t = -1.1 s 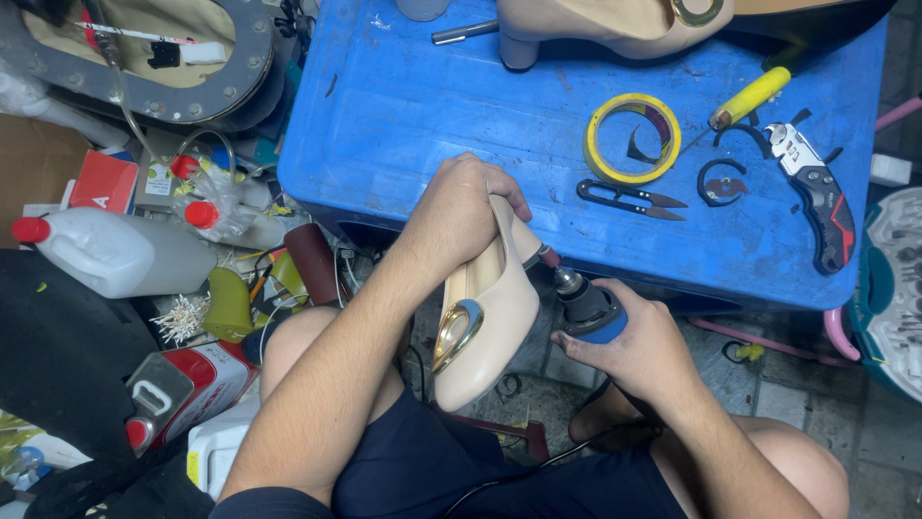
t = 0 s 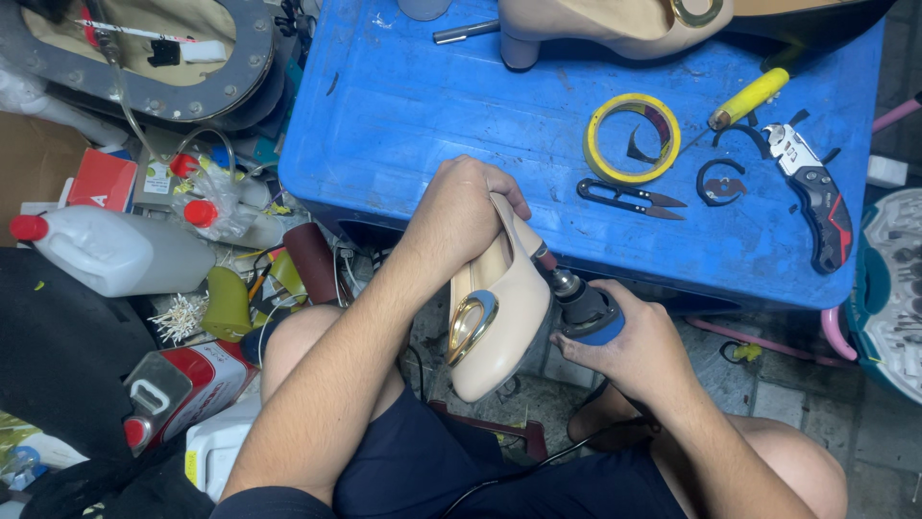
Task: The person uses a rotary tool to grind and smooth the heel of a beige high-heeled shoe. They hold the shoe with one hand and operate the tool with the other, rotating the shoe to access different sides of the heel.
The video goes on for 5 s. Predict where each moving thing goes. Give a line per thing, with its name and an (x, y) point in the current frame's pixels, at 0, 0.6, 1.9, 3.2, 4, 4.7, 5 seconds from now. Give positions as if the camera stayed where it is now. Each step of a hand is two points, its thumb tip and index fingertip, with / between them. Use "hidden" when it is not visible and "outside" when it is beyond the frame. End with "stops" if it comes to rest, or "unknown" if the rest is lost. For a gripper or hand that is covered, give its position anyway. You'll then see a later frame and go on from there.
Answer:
beige high-heeled shoe with gold buckle: (498, 306) (503, 293) (556, 293) (535, 267) (524, 260) (530, 289) (532, 293)
blue and black rotary tool: (591, 314) (593, 317) (645, 281) (617, 282) (633, 316) (614, 310) (614, 308)
left hand: (506, 201)/(522, 207) (502, 203)/(522, 207) (518, 220)/(540, 178) (523, 290)/(553, 179) (552, 287)/(563, 187) (546, 278)/(580, 216) (548, 273)/(580, 219)
right hand: (558, 345)/(584, 287) (562, 350)/(584, 295) (649, 311)/(604, 257) (656, 267)/(608, 228) (595, 347)/(618, 299) (580, 338)/(611, 285) (579, 337)/(605, 286)

